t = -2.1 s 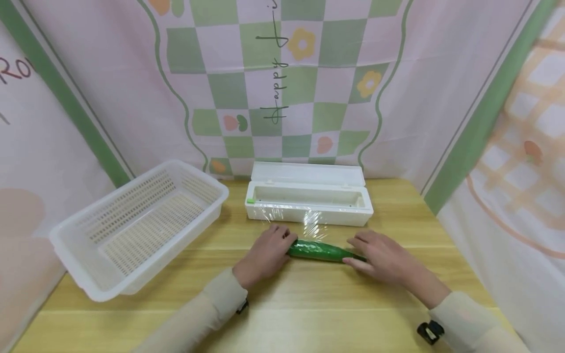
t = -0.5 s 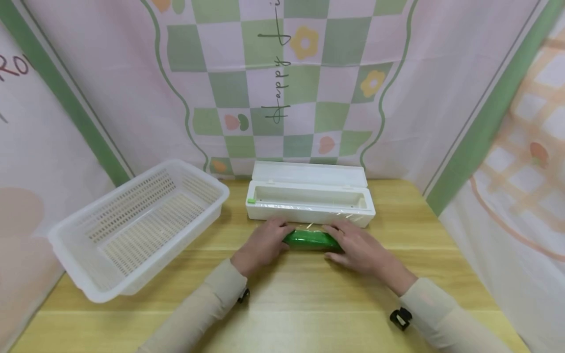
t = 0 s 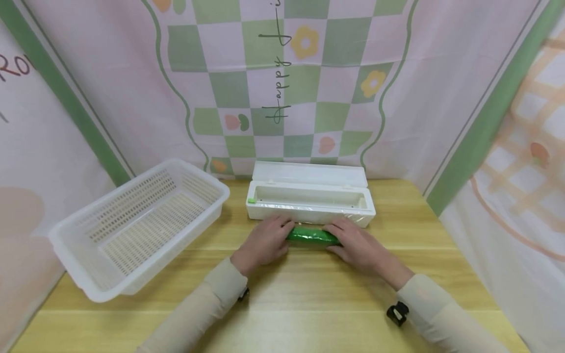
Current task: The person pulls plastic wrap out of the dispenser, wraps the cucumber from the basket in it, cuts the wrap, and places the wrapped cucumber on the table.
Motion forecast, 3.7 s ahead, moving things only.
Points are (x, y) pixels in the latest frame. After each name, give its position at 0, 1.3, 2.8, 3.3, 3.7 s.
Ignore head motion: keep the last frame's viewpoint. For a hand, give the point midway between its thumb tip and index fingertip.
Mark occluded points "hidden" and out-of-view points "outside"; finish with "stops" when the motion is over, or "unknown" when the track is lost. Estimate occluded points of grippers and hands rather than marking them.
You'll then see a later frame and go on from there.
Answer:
green cucumber: (315, 236) (316, 228) (323, 193) (327, 182) (330, 177)
clear plastic wrap sheet: (311, 221) (313, 215) (319, 196) (321, 191) (322, 190)
left hand: (303, 233) (303, 223) (305, 193) (307, 184) (307, 181)
right hand: (336, 239) (344, 228) (358, 198) (363, 185) (368, 181)

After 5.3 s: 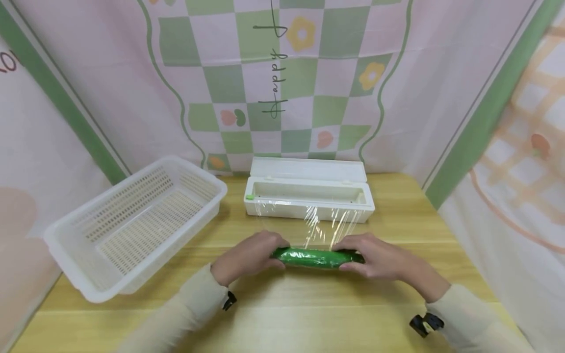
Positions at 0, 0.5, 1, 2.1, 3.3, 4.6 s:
green cucumber: (314, 259) (314, 258) (316, 256) (316, 253) (314, 243) (312, 235)
left hand: (298, 265) (300, 258) (300, 257) (300, 254) (301, 242) (302, 232)
right hand: (346, 260) (343, 257) (354, 260) (355, 253) (345, 242) (340, 235)

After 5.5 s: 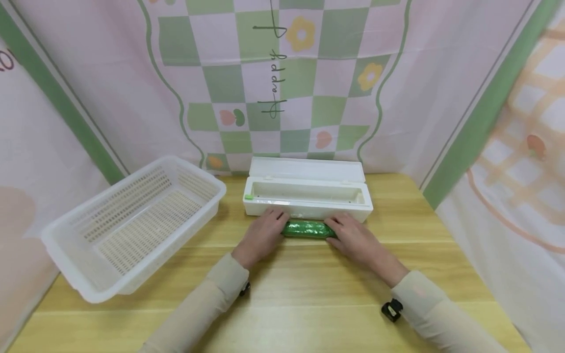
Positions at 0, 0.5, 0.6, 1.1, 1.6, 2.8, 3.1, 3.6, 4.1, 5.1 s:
clear plastic wrap sheet: (309, 217) (309, 218) (308, 218) (290, 216) stops
small green slide cutter: (248, 197) (248, 197) (248, 197) (248, 197) (248, 197) (248, 196) (247, 196) (253, 197) (256, 197) (265, 198)
left hand: (296, 225) (291, 225) (286, 221) (266, 206) (268, 196) (267, 194) stops
right hand: (338, 230) (338, 228) (338, 227) (329, 218) (306, 211) (259, 195) (259, 198) (266, 198) (270, 198) (276, 198)

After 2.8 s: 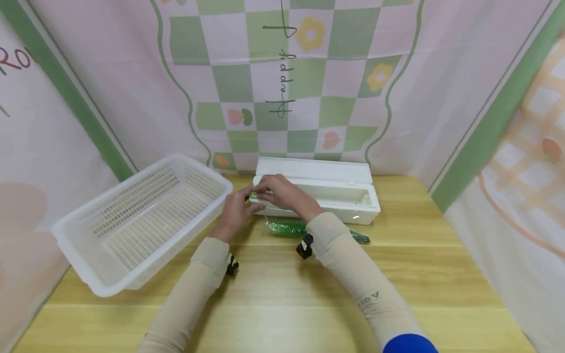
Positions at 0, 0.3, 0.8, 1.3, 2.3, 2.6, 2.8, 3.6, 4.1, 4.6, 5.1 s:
clear plastic wrap sheet: (295, 221) (295, 221) (295, 221) (295, 221) (295, 221) (295, 221) (295, 221) (295, 221) (295, 221) (295, 221) (318, 227)
small green slide cutter: (254, 195) (254, 196) (260, 197) (262, 196) (271, 197) (286, 198) (300, 200) (361, 206) (368, 207) (375, 206) (375, 207)
left hand: (273, 194) (273, 195) (272, 194) (270, 194) (269, 194) (269, 194) (270, 194) (271, 195) (271, 195) (271, 196) (279, 216)
right hand: (265, 195) (266, 198) (272, 198) (276, 197) (283, 199) (298, 200) (312, 201) (372, 207) (380, 208) (391, 209) (355, 235)

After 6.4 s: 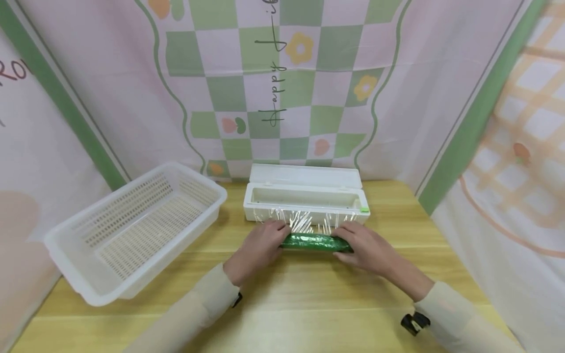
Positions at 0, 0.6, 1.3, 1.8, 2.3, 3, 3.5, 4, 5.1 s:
green cucumber: (313, 243) (310, 258) (308, 261) (307, 258) (307, 253) (303, 246) (302, 245) (302, 242) (299, 248)
clear plastic wrap sheet: (308, 226) (303, 241) (301, 248) (302, 248) (304, 248) (303, 245) (302, 245) (302, 242) (299, 247)
left hand: (297, 239) (292, 256) (302, 261) (302, 257) (304, 253) (302, 240) (304, 246) (304, 241) (308, 250)
right hand: (345, 245) (340, 260) (335, 261) (332, 259) (332, 254) (328, 246) (327, 245) (330, 244) (332, 253)

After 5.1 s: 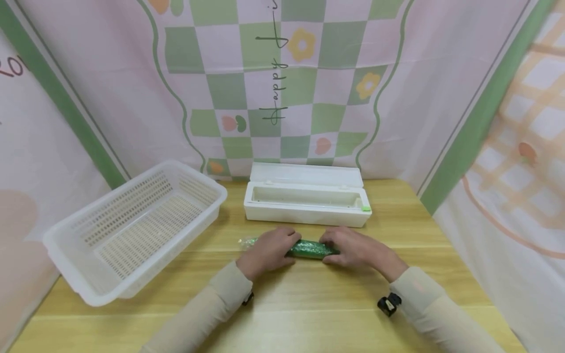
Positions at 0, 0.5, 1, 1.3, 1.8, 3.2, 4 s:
left hand: (309, 250) (305, 248) (303, 250) (301, 250) (302, 246) (306, 248) (275, 244)
right hand: (333, 253) (341, 255) (343, 252) (341, 250) (345, 238) (325, 248) (336, 248)

